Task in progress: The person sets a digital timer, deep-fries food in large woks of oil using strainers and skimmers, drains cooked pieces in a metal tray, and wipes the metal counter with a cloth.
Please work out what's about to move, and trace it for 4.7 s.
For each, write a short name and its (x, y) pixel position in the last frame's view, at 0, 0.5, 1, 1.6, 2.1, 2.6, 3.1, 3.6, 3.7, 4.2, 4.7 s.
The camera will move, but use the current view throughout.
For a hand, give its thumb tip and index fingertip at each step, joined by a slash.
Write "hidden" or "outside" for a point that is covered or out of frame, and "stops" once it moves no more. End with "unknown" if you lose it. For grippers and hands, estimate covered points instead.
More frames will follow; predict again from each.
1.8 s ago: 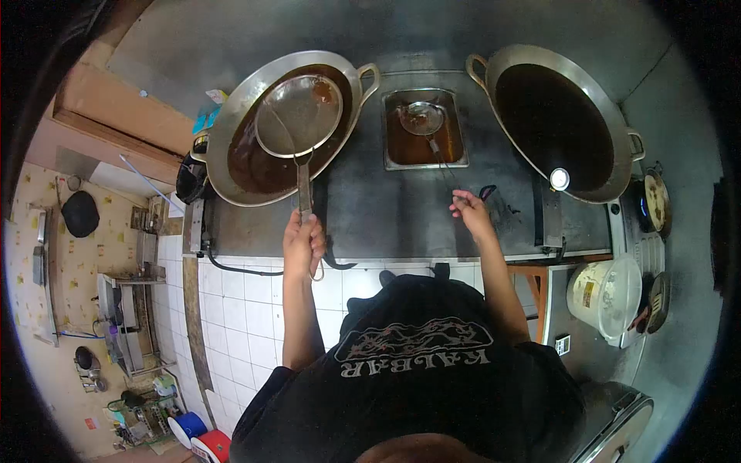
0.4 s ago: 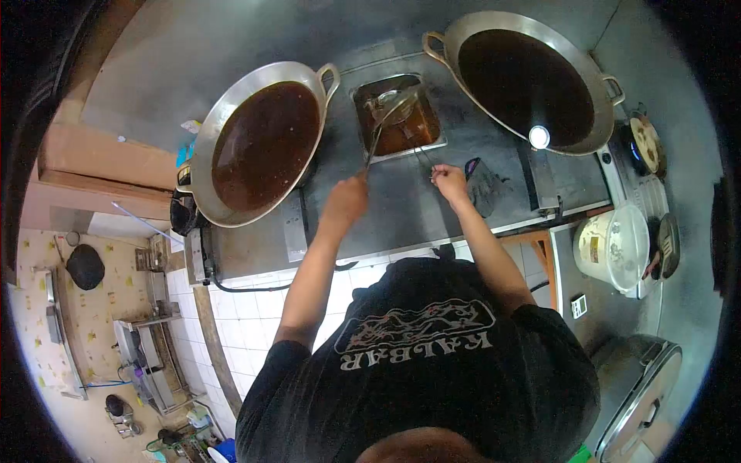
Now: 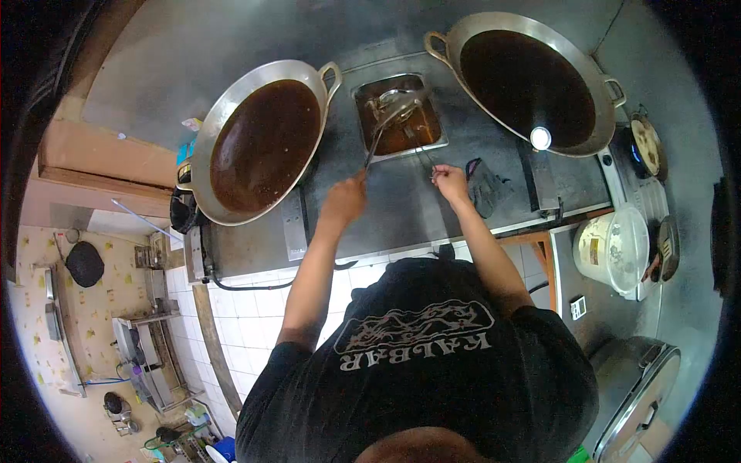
large long-handled mesh skimmer: (399, 109) (391, 106) (374, 87) (198, 131) (238, 176) (280, 135) (285, 113) (235, 83) (224, 85) (221, 98) (264, 91)
left hand: (361, 186)/(363, 176) (358, 187)/(359, 172) (363, 199)/(357, 182) (205, 218)/(200, 214) (223, 253)/(225, 252) (258, 223)/(263, 223) (263, 201)/(268, 194) (237, 192)/(246, 180) (238, 191)/(247, 180) (260, 190)/(264, 194) (294, 187)/(295, 185)
right hand: (434, 171)/(433, 169) (438, 174)/(433, 170) (458, 175)/(448, 178) (509, 246)/(506, 252) (501, 271)/(498, 277) (497, 274)/(497, 274) (499, 265)/(498, 272) (504, 276)/(501, 278) (502, 276)/(500, 278) (498, 271)/(497, 276) (462, 195)/(467, 186)

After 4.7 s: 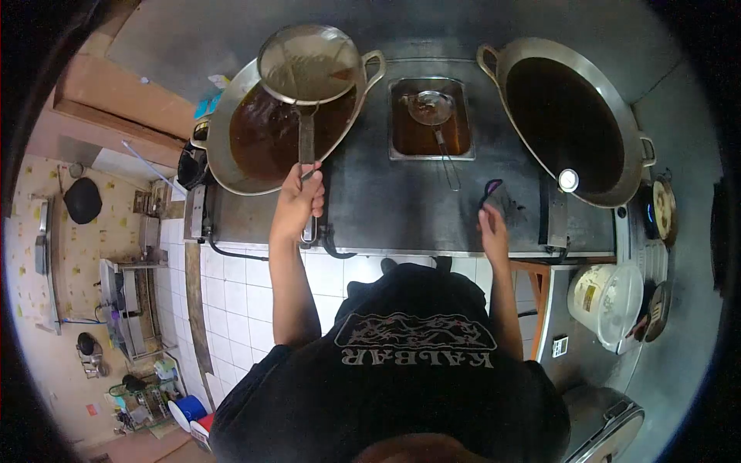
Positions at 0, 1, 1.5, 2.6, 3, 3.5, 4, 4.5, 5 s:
large long-handled mesh skimmer: (308, 66) (438, 114) (444, 112) (306, 27) (232, 114) (299, 99) (309, 72) (284, 60) (252, 72)
left hand: (319, 173)/(319, 171) (385, 186)/(387, 179) (386, 187)/(387, 177) (271, 164)/(265, 147) (216, 185)/(213, 183) (263, 179)/(272, 171) (277, 146)/(286, 147) (260, 156)/(260, 146) (242, 179)/(238, 172)
right hand: (480, 215)/(485, 206) (452, 183)/(448, 183) (453, 180)/(448, 184) (503, 251)/(495, 251) (494, 314)/(490, 314) (494, 286)/(489, 287) (490, 304)/(486, 306) (498, 295)/(493, 297) (494, 304)/(490, 305)

